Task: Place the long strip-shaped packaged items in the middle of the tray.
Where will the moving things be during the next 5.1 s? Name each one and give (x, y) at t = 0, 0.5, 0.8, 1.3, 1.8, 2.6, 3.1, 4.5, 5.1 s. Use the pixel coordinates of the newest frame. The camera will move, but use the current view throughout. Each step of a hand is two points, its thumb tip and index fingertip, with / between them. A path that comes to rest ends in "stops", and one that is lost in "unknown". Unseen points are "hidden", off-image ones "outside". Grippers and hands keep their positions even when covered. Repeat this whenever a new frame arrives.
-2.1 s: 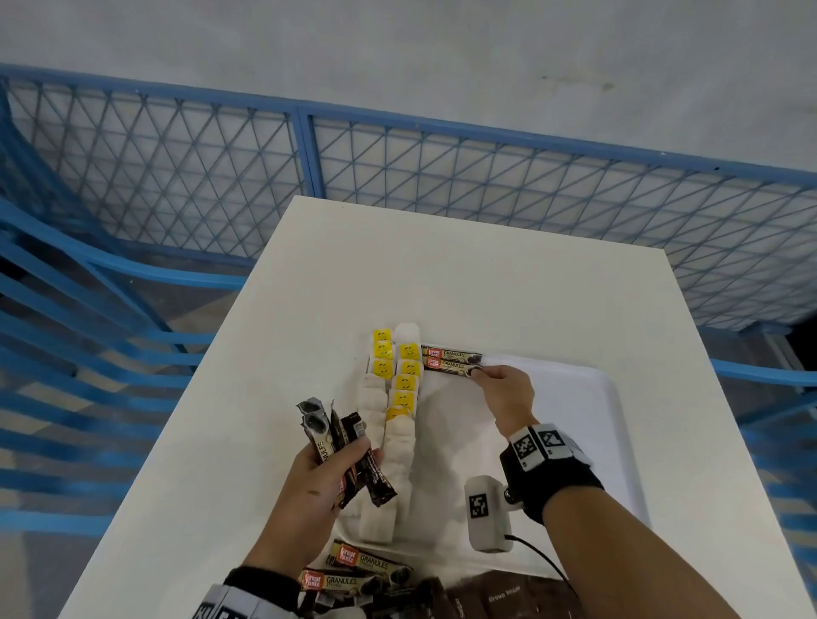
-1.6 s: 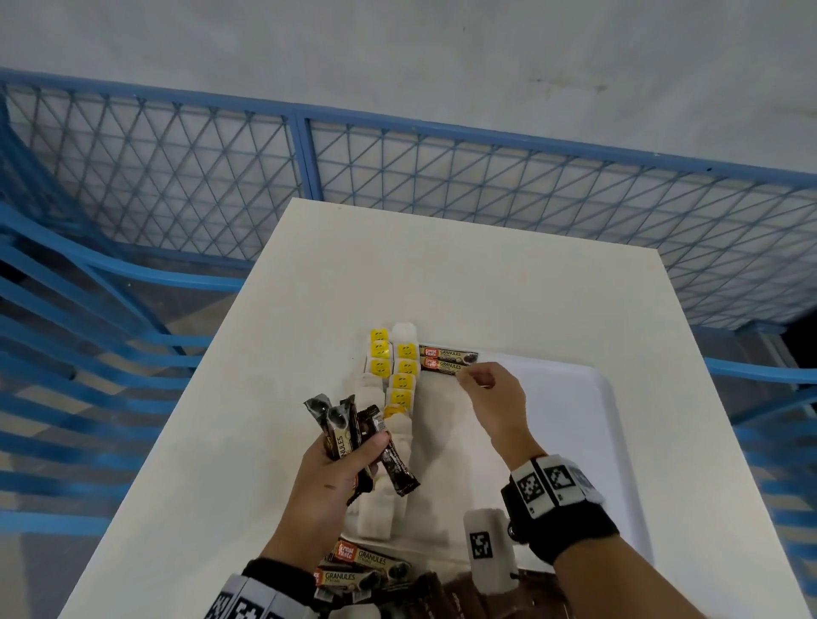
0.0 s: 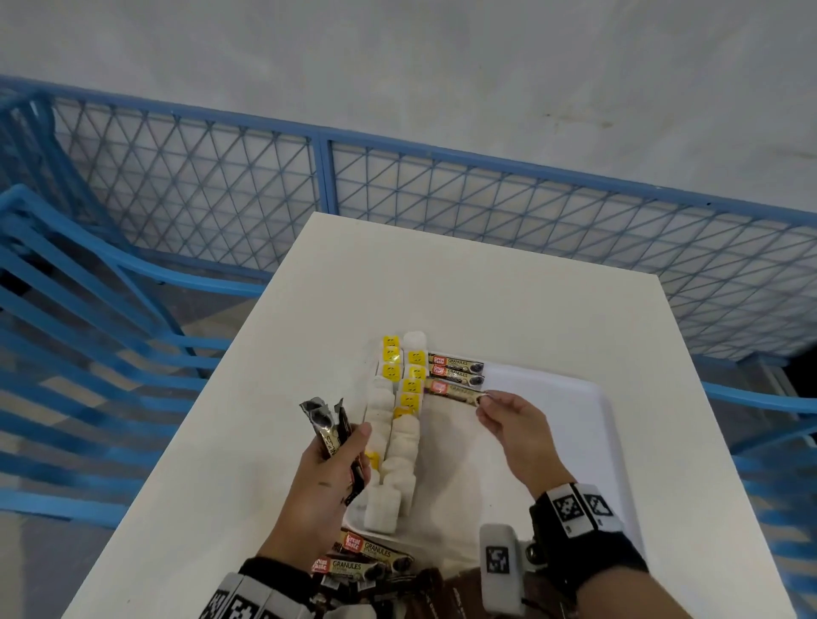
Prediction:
black and gold coffee stick: hidden hidden hidden hidden hidden (437, 450) (452, 403) stops
black and gold coffee stick: hidden hidden hidden hidden hidden hidden hidden (399, 482) (464, 425)
bunch of black coffee sticks: (334, 438) (333, 444) (343, 441) (360, 450) (388, 484) (328, 475) (322, 469) (324, 478) (308, 488)
left hand: (367, 427)/(365, 437) (362, 427)/(365, 437) (371, 424)/(374, 436) (384, 435)/(392, 425) (417, 484)/(424, 468) (363, 472)/(370, 475) (354, 467)/(355, 446) (372, 495)/(375, 475) (339, 466)/(359, 468)
right hand: (483, 402)/(486, 397) (480, 390)/(484, 389) (480, 389)/(483, 389) (442, 404)/(441, 410) (418, 462)/(410, 432) (473, 456)/(472, 456) (476, 408)/(482, 407) (436, 484)/(436, 484) (494, 436)/(489, 434)

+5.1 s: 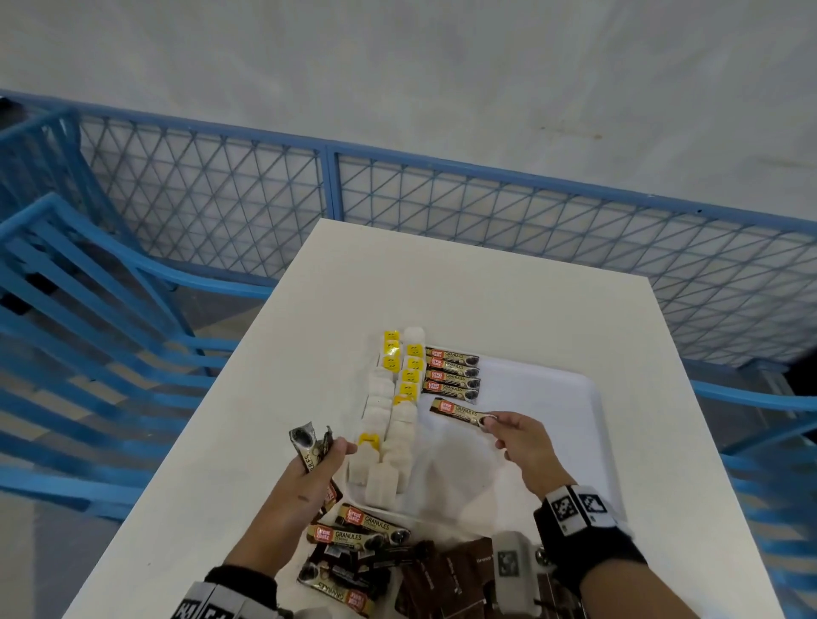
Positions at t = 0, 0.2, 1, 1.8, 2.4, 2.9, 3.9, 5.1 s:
black and gold coffee stick: hidden hidden hidden (405, 458) (431, 452) (450, 441) (442, 415) (448, 417)
bunch of black coffee sticks: (314, 457) (314, 455) (341, 448) (342, 463) (376, 466) (365, 473) (415, 428) (459, 429)
left hand: (342, 437)/(360, 441) (344, 445)/(359, 450) (354, 424)/(384, 432) (383, 450)/(401, 452) (409, 460)/(412, 494) (384, 467)/(364, 456) (409, 448)/(412, 423) (446, 423)/(448, 409)
right hand: (487, 420)/(482, 419) (473, 410)/(477, 410) (449, 400)/(453, 398) (412, 467)/(411, 457) (426, 469)/(420, 459) (464, 445)/(451, 438) (461, 416)/(478, 411) (504, 475)/(504, 475)

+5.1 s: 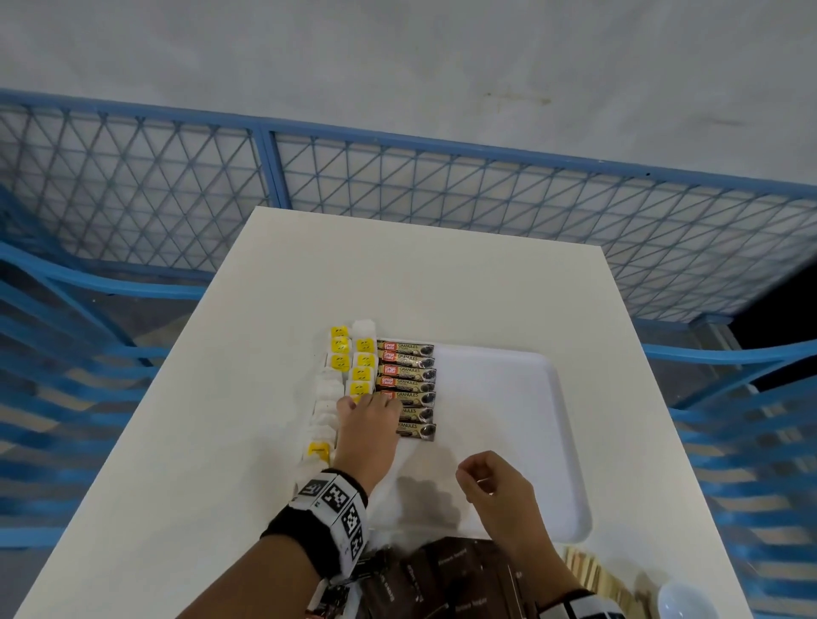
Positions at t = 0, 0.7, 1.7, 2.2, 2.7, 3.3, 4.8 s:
bundle of black coffee sticks: (351, 581) (314, 581) (254, 556) (301, 498) (303, 488) (298, 491) (277, 493)
black and gold coffee stick: hidden hidden (326, 537) (356, 508) (376, 508) (421, 492) (407, 451)
black and gold coffee stick: hidden hidden hidden hidden hidden (363, 553) (336, 536)
left hand: (399, 423)/(402, 406) (301, 592)/(309, 544) (257, 579)/(246, 596) (339, 505)/(342, 518) (352, 505)/(354, 506) (341, 502)/(341, 495) (318, 508)/(316, 513)
right hand: (460, 472)/(460, 473) (335, 575)/(340, 538) (328, 545)/(332, 526) (353, 528)/(344, 486) (363, 523)/(360, 488) (406, 467)/(393, 457) (435, 453)/(435, 455)

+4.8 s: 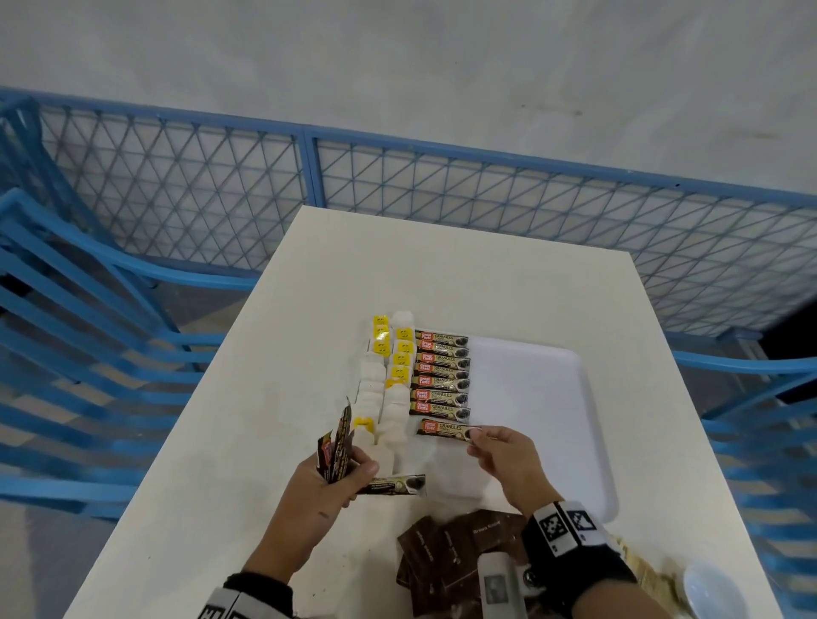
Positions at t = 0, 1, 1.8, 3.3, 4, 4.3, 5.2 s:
bundle of black coffee sticks: (337, 451) (340, 448) (318, 449) (351, 455) (328, 449) (318, 439) (334, 443)
black and gold coffee stick: (393, 485) (401, 466) (435, 447) (440, 442) stops
black and gold coffee stick: hidden hidden hidden (376, 481) (403, 462) (400, 462) (450, 460)
left hand: (373, 466)/(370, 471) (377, 462)/(371, 462) (350, 445)/(332, 482) (371, 454)/(384, 448) (357, 440)/(361, 454) (368, 463)/(342, 456) (358, 450)/(345, 468)
right hand: (471, 433)/(471, 434) (420, 429)/(416, 449) (465, 454)/(465, 454) (381, 462)/(386, 453) (410, 471)/(405, 456) (417, 462)/(405, 452) (478, 468)/(482, 463)

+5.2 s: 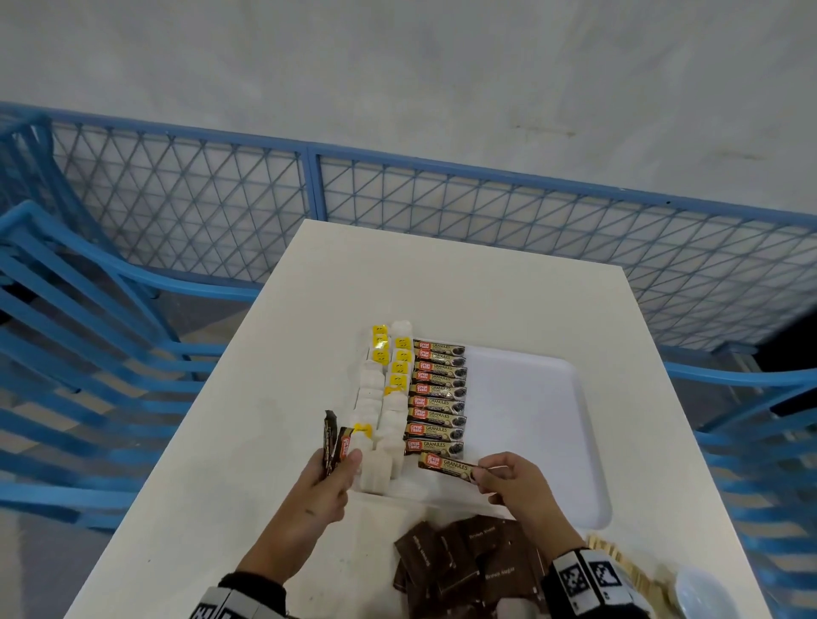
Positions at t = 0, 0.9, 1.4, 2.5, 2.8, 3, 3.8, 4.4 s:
bundle of black coffee sticks: (334, 445) (359, 465) (373, 469) (359, 469) (366, 462) (372, 463) (437, 489) (428, 494)
black and gold coffee stick: (447, 466) (427, 460) hidden (430, 460) stops
black and gold coffee stick: hidden hidden (390, 459) (447, 458) (439, 475) (427, 478) stops
left hand: (357, 453)/(345, 471) (369, 467)/(380, 471) (382, 468)/(393, 473) (360, 457)/(390, 456) (370, 476)/(383, 454) (373, 483)/(373, 446) (429, 486)/(440, 462) (453, 541)/(450, 508)
right hand: (474, 474)/(478, 469) (451, 451)/(462, 453) (385, 467)/(393, 462) (460, 470)/(456, 461) (455, 477)/(452, 467) (442, 478)/(446, 469) (510, 485)/(507, 483) (524, 556)/(518, 550)

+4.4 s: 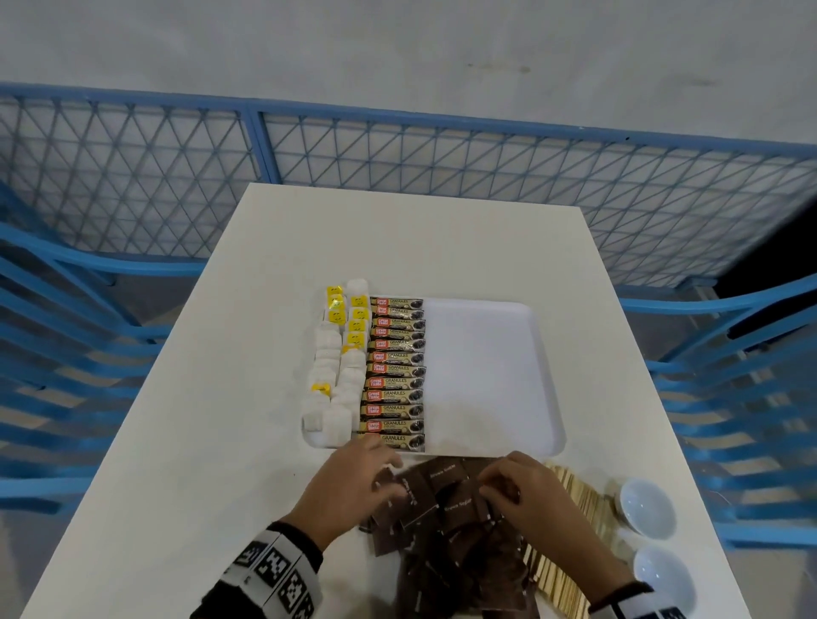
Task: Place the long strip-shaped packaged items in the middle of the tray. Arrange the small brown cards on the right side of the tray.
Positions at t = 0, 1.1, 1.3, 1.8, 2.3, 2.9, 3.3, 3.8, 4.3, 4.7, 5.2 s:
stack of brown sugar packets: (398, 505) (343, 489) (319, 492) (325, 474) (360, 446) (333, 451) (323, 467) (327, 476) (331, 478) (328, 469) (384, 432)
few brown sugar packets: hidden (388, 541) (382, 531) (389, 476) hidden hidden hidden hidden hidden hidden hidden
handful of brown sugar packets: hidden hidden hidden hidden hidden (430, 487) (430, 487) (423, 497) (418, 484) (422, 460) hidden
left hand: (411, 482)/(409, 452) (329, 499)/(351, 490) (299, 499)/(326, 490) (301, 491)/(328, 457) (349, 441)/(358, 420) (326, 443)/(334, 420) (318, 459)/(323, 437) (321, 472)/(327, 447) (324, 475)/(328, 451) (320, 467)/(323, 442) (346, 405)/(388, 404)
right hand: (479, 487)/(474, 482) (389, 550)/(374, 500) (388, 540)/(369, 476) (381, 474)/(384, 445) (374, 431)/(365, 417) (418, 573)/(402, 530) (423, 590)/(400, 569) (431, 502)/(416, 482) (429, 496)/(410, 463) (425, 457)/(422, 438) (403, 427)/(390, 412)

